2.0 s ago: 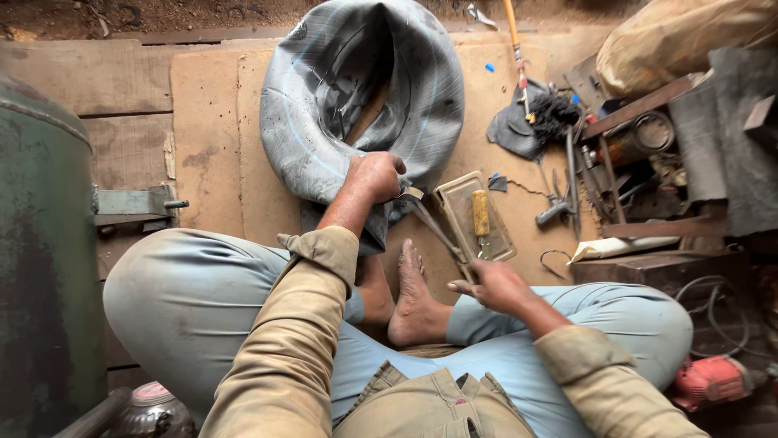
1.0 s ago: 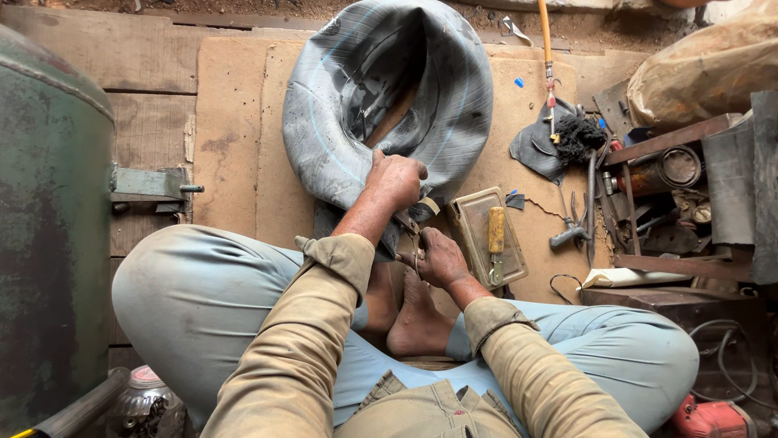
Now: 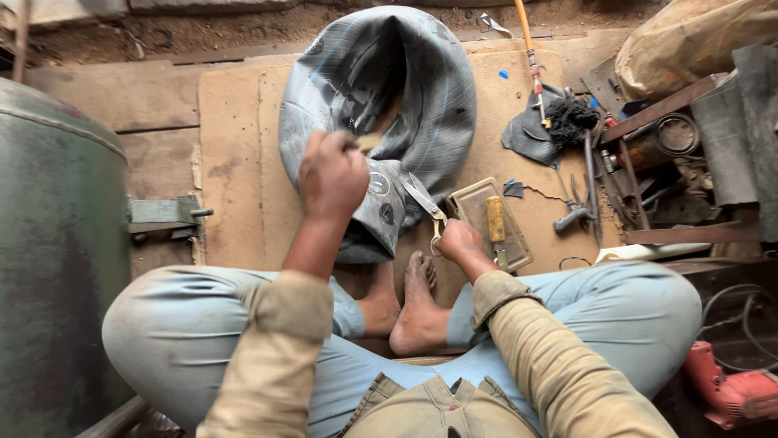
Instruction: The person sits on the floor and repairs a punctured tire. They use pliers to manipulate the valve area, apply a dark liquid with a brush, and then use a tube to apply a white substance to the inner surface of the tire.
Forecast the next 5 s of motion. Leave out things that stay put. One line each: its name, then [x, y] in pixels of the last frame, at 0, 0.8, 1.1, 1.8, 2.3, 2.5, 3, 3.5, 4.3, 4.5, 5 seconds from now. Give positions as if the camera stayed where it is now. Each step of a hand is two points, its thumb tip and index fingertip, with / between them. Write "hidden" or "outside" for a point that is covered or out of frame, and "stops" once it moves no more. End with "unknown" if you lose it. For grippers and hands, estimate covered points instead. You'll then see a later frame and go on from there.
large metal scissors: [432, 209] hidden hidden hidden hidden hidden [448, 236] stops
roll of white-backed rubber patch strip: [365, 144] [378, 248] [372, 251] [380, 230] [374, 219] [383, 208] [449, 173] [412, 200] [392, 201] stops
left hand: [352, 148]/[352, 149] [384, 229]/[377, 233] [380, 233]/[378, 231] [364, 197]/[376, 226] [350, 188]/[381, 210] [386, 212]/[390, 203] [378, 227]/[356, 231] [373, 226]/[367, 217] stops
right hand: [440, 240]/[450, 236] [388, 200]/[389, 198] [385, 202]/[393, 199] [383, 202]/[372, 197] [384, 220]/[379, 212] [393, 203]/[385, 199] [447, 151]/[447, 146] [405, 206]/[396, 196] [383, 210]/[384, 207] stops

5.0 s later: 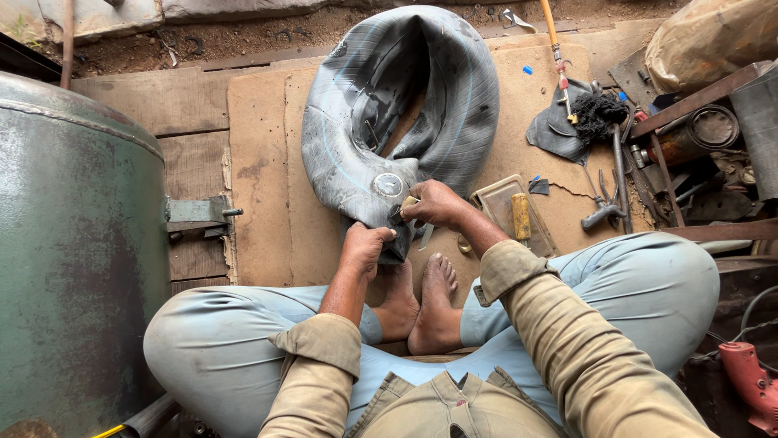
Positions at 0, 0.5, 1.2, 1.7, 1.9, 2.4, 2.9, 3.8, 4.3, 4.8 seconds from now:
left hand: [393, 231]/[387, 223] [394, 219]/[387, 217] [390, 220]/[384, 220] [389, 220]/[385, 226] [391, 220]/[386, 226] [391, 220]/[388, 222] [389, 221]/[387, 222] [387, 219]/[385, 215] [386, 207]/[385, 204] [392, 214]/[388, 205]

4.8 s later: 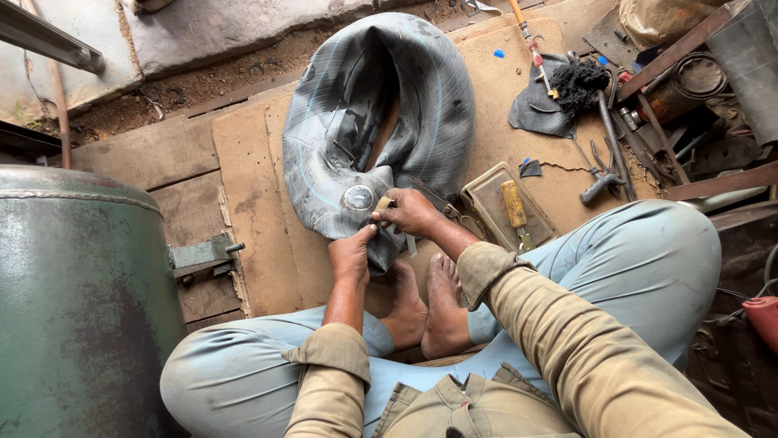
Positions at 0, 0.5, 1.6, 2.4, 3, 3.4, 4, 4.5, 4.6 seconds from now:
large metal scissors: [450, 211] [450, 211] [450, 211] [405, 237] [384, 249] [384, 246] [405, 235] [438, 216] [438, 216]
roll of white-backed rubber patch strip: [383, 204] [385, 205] [393, 191] [414, 206] [408, 216] [407, 214] [396, 188] [391, 153] [409, 157]
left hand: [374, 226]/[370, 218] [367, 225]/[364, 219] [387, 210]/[382, 201] [392, 204]/[393, 203] [393, 206]/[396, 202] [394, 207]/[396, 201] [382, 182]/[387, 177] [385, 164]/[387, 153] [405, 167]/[405, 158]
right hand: [375, 215]/[381, 216] [374, 215]/[378, 216] [410, 181]/[414, 183] [443, 251]/[475, 254] [415, 278]/[432, 241] [398, 270]/[411, 235] [413, 261]/[435, 245] [475, 209]/[494, 194] [493, 209]/[519, 193]

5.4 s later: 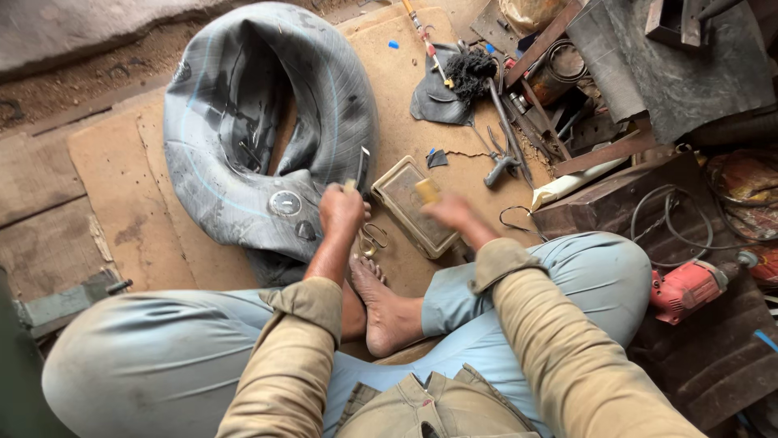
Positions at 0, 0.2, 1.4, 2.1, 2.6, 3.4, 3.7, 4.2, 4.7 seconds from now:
grey rubber inner tube: [270, 134] [270, 134] [270, 134] [270, 134] [276, 146] [281, 149] [272, 151] [275, 150] [280, 148]
large metal scissors: [368, 234] [368, 234] [368, 234] [368, 234] [337, 224] [365, 313] stops
rectangular metal tin box: [416, 204] [416, 204] [416, 204] [461, 170] [481, 169] stops
yellow-handled tool: [430, 196] [390, 223] hidden hidden hidden hidden hidden hidden hidden
left hand: [351, 183]/[355, 194] [346, 177]/[351, 187] [379, 209]/[370, 214] [260, 229]/[234, 229] [313, 254]/[302, 246] [285, 275]/[280, 264] stops
right hand: [425, 210]/[432, 211] [385, 236]/[393, 236] [473, 150]/[479, 151] [438, 195]/[463, 151] [345, 222]/[349, 205] [317, 238]/[321, 238] [299, 265]/[317, 266] [289, 260]/[306, 275] [294, 255]/[312, 250]

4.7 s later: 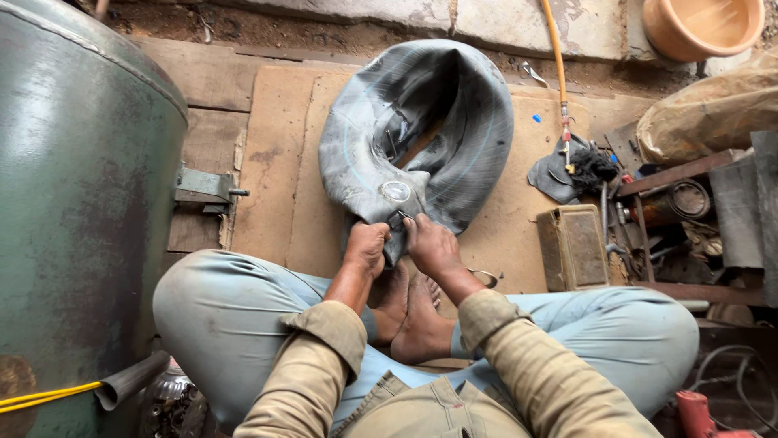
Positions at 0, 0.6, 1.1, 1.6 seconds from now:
right hand: [406, 220]/[418, 226] [395, 234]/[407, 236] [392, 224]/[403, 230] [396, 226]/[406, 231]

